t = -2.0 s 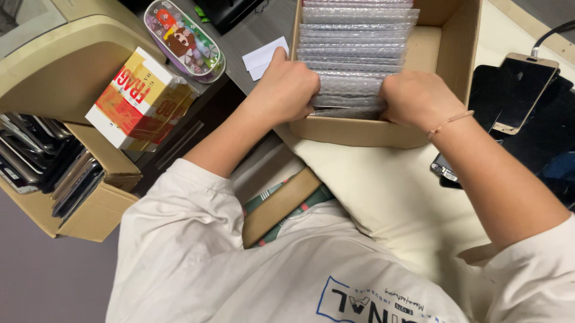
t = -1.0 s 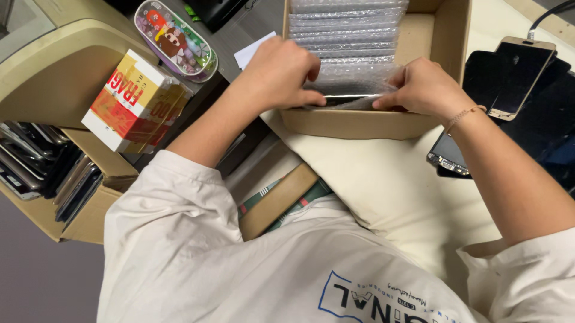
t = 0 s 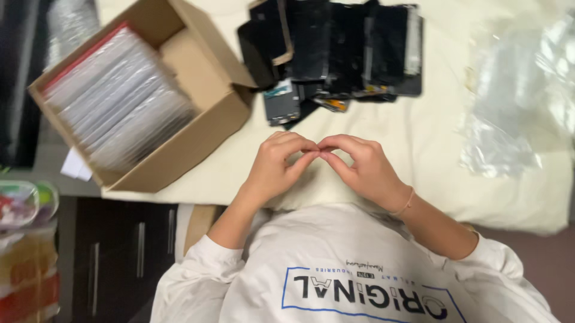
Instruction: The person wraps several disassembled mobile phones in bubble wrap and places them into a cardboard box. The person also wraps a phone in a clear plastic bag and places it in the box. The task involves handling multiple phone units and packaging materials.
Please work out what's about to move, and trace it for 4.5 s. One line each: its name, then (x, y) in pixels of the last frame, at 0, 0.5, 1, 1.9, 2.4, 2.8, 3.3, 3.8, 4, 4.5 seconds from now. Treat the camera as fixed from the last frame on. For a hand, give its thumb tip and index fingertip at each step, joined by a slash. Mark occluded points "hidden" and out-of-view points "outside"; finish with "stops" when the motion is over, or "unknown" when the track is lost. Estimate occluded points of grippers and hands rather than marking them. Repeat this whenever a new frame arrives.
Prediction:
clear plastic bag: hidden hidden (508, 121) (413, 146) (377, 130) (375, 128) (370, 143) (367, 190) (372, 159) (339, 152)
left hand: (316, 153)/(319, 151) (433, 165)/(434, 163) (406, 152)/(409, 149) (341, 153)/(342, 151) (319, 124)/(317, 122) (315, 122)/(314, 119) (358, 150)/(355, 143) (366, 205)/(373, 172) (322, 191)/(324, 184) (325, 145)/(325, 113)
right hand: (325, 154)/(317, 146) (475, 142)/(476, 132) (488, 110)/(487, 106) (499, 112)/(477, 118) (442, 118)/(441, 115) (436, 121)/(442, 123) (399, 161)/(379, 135) (382, 190)/(379, 185) (420, 147)/(419, 142) (374, 152)/(380, 145)

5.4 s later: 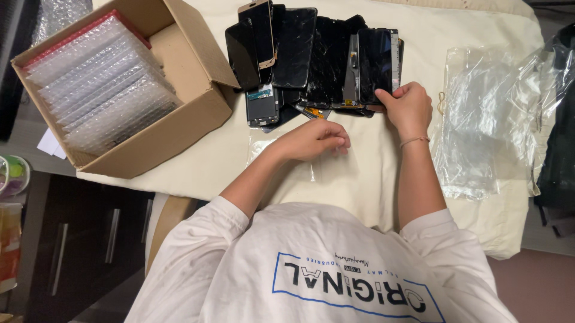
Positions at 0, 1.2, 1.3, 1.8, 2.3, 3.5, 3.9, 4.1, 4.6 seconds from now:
black phone screen with cracked glass: (376, 66) (374, 117) (373, 117) (402, 127) (413, 133) (402, 149) (389, 154) (385, 155) (382, 155)
clear plastic bag: (301, 157) (303, 167) (303, 168) (305, 170) (309, 170) (327, 164) (327, 163) (327, 163) (321, 161)
left hand: (343, 142)/(351, 147) (336, 114)/(341, 113) (338, 116)/(343, 113) (355, 125)/(336, 127) (335, 161)/(331, 159) (357, 139)/(367, 129) (357, 144)/(370, 132) (363, 144)/(373, 134) (363, 138)/(366, 138)
right hand: (381, 91)/(397, 97) (408, 134)/(401, 134) (411, 144)/(441, 116) (427, 136)/(428, 130) (434, 146)/(437, 136) (425, 153)/(426, 147) (416, 155)/(418, 149) (411, 155)/(412, 149) (407, 154)/(408, 147)

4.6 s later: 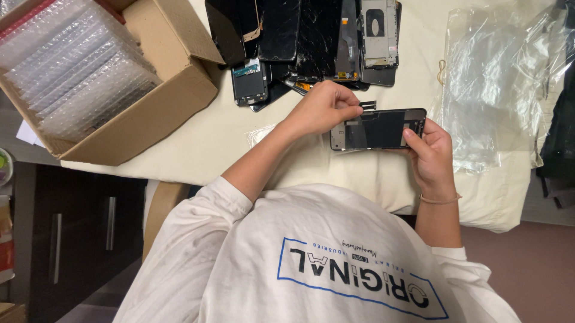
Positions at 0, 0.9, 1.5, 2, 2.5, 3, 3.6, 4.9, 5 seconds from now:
black phone screen with cracked glass: (377, 130) (367, 132) (371, 127) (389, 115) (361, 114) (361, 126) (366, 119) (345, 130) (345, 131)
clear plastic bag: (313, 139) (311, 135) (302, 123) (318, 123) (321, 131) (328, 133) (313, 117) (326, 127) (326, 128)
left hand: (357, 113)/(360, 112) (361, 116)/(369, 100) (368, 150)/(369, 100) (359, 126)/(371, 120) (353, 118)/(349, 123) (376, 110)/(358, 91) (305, 86)/(352, 95) (289, 68)/(347, 107) (287, 73)/(348, 110)
right hand: (405, 128)/(405, 120) (394, 132)/(396, 120) (392, 131)/(392, 116) (441, 110)/(425, 87) (400, 108)/(403, 86) (398, 118)/(395, 111) (403, 119)/(399, 115) (385, 134)/(384, 128) (383, 134)/(381, 124)

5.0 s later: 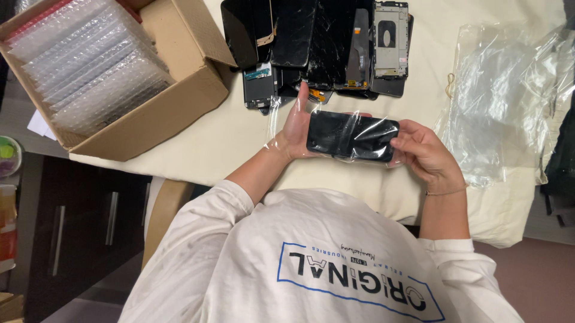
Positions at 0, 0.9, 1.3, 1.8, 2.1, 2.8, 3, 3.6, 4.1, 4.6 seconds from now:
black phone screen with cracked glass: (353, 136) (359, 132) (355, 133) (355, 133) (365, 129) (373, 115) (371, 115) (372, 121) (361, 122) (351, 117)
clear plastic bag: (334, 132) (362, 133) (363, 134) (362, 135) (370, 131) (375, 118) (373, 118) (378, 124) (374, 126) (371, 122)
left hand: (300, 75)/(359, 115) (290, 79)/(351, 111) (297, 75)/(358, 108) (295, 74)/(360, 109) (321, 114)/(343, 108) (338, 128)/(344, 129) (344, 132)/(345, 131) (320, 100)/(337, 106) (335, 118)/(341, 102) (322, 117)/(330, 93)
right hand: (390, 141)/(388, 131) (395, 142)/(398, 136) (391, 140)/(394, 134) (387, 144)/(390, 139) (396, 146)/(395, 135) (404, 136)/(402, 128) (395, 131)/(393, 120) (399, 134)/(401, 126) (395, 138)/(398, 131) (417, 134)/(411, 126)

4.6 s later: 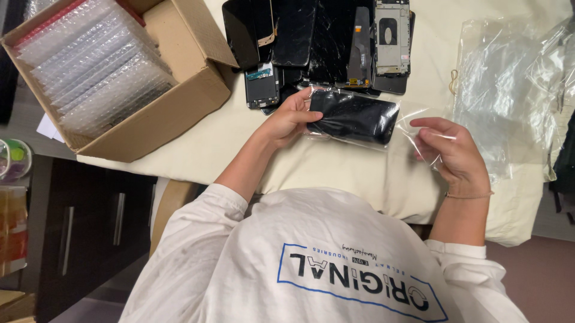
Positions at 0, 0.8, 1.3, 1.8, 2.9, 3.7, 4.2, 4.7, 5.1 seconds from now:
black phone screen with cracked glass: (352, 117) (368, 147) (363, 142) (360, 150) (306, 138) (140, 110) (133, 114) (129, 113) (142, 105)
clear plastic bag: (373, 121) (396, 131) (385, 131) (365, 124) (306, 138) (140, 110) (133, 114) (129, 113) (141, 104)
left hand: (324, 116)/(331, 93) (372, 136)/(377, 135) (357, 132)/(362, 126) (343, 134)/(338, 85) (272, 146)/(276, 146) (113, 123)/(96, 110) (96, 113)/(88, 108) (95, 121)/(81, 102) (100, 119)/(93, 120)
right hand: (420, 132)/(414, 125) (413, 116)/(398, 98) (397, 141)/(396, 135) (392, 139)/(411, 102) (337, 132)/(333, 131) (160, 93)/(170, 92) (155, 90)/(161, 96) (155, 94)/(161, 92) (174, 84)/(172, 78)

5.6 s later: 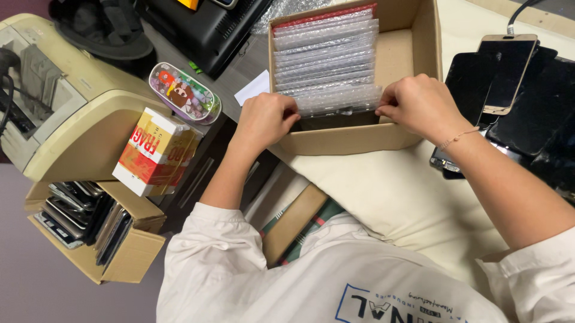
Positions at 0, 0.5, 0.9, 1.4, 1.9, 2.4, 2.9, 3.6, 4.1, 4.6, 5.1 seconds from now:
black phone screen with cracked glass: (338, 120) (322, 121) (319, 120) (333, 121) stops
clear plastic bag: (338, 118) (322, 119) (319, 118) (333, 121) stops
clear plastic bag: hidden hidden hidden hidden outside outside outside (551, 243) (544, 246) (519, 233) (498, 239)
left hand: (294, 117)/(294, 115) (275, 116)/(276, 117) (272, 115)/(272, 114) (436, 177)/(441, 175) (559, 291)/(558, 288) (567, 278)/outside (534, 308)/(564, 302) (494, 202)/(489, 196) (475, 192)/(477, 187) (451, 196)/(458, 179) outside
right hand: (384, 111)/(386, 109) (363, 114)/(366, 116) (358, 112)/(359, 112) (456, 184)/(454, 173) outside outside outside outside outside outside (573, 283)/outside

